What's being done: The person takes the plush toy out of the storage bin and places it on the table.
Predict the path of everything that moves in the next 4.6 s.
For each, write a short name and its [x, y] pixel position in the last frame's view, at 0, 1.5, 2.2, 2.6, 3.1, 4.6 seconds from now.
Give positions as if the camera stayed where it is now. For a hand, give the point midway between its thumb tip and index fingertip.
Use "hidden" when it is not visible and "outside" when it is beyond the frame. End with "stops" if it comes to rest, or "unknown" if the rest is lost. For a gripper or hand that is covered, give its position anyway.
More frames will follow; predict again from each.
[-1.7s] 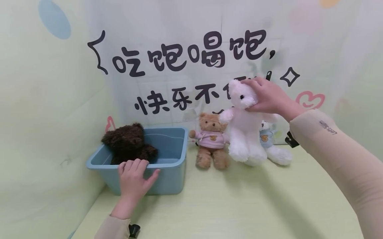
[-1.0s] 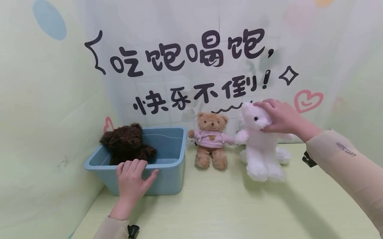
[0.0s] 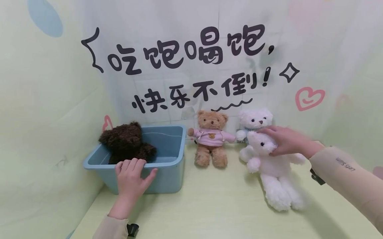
pale pink teddy bear: [275, 167] [269, 169] [274, 167] [284, 171] [281, 177] [273, 162]
right hand: [258, 144] [248, 145] [268, 146] [284, 160] [274, 169] [257, 140]

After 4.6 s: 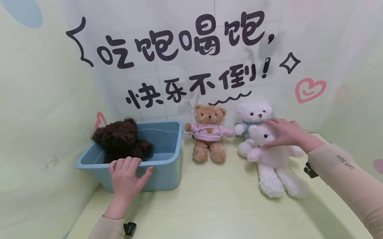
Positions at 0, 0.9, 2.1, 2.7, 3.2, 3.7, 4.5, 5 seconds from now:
pale pink teddy bear: [274, 158] [274, 159] [271, 160] [270, 165] [271, 169] [246, 162] stops
right hand: [256, 135] [242, 106] [254, 134] [259, 139] [252, 140] [247, 128] [182, 105] [157, 110]

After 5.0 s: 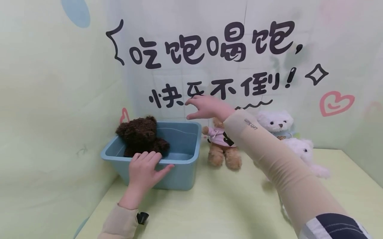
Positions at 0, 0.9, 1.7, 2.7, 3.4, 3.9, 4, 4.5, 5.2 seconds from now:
dark brown teddy bear: [142, 141] [142, 141] [142, 141] [142, 141] [142, 141] [142, 141] [142, 141] [142, 141] [137, 148]
left hand: [161, 164] [156, 175] stops
right hand: [181, 111] [167, 111] [135, 118] [131, 133] [130, 133] [131, 138] [131, 138] [131, 140] [131, 144]

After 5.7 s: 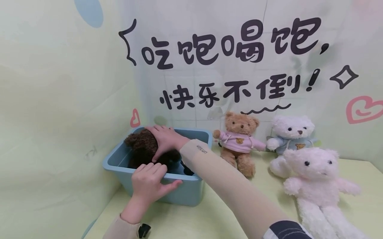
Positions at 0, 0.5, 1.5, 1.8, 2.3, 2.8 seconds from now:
dark brown teddy bear: [147, 154] [148, 153] [154, 148] [155, 139] [165, 117] [192, 91]
right hand: [143, 143] [144, 144] [144, 127] [144, 114] [155, 88] [185, 57]

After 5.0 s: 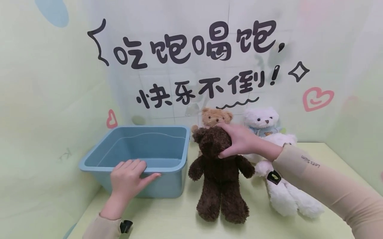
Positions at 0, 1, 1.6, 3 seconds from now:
right hand: [211, 140] [209, 144] [219, 131] [290, 123]

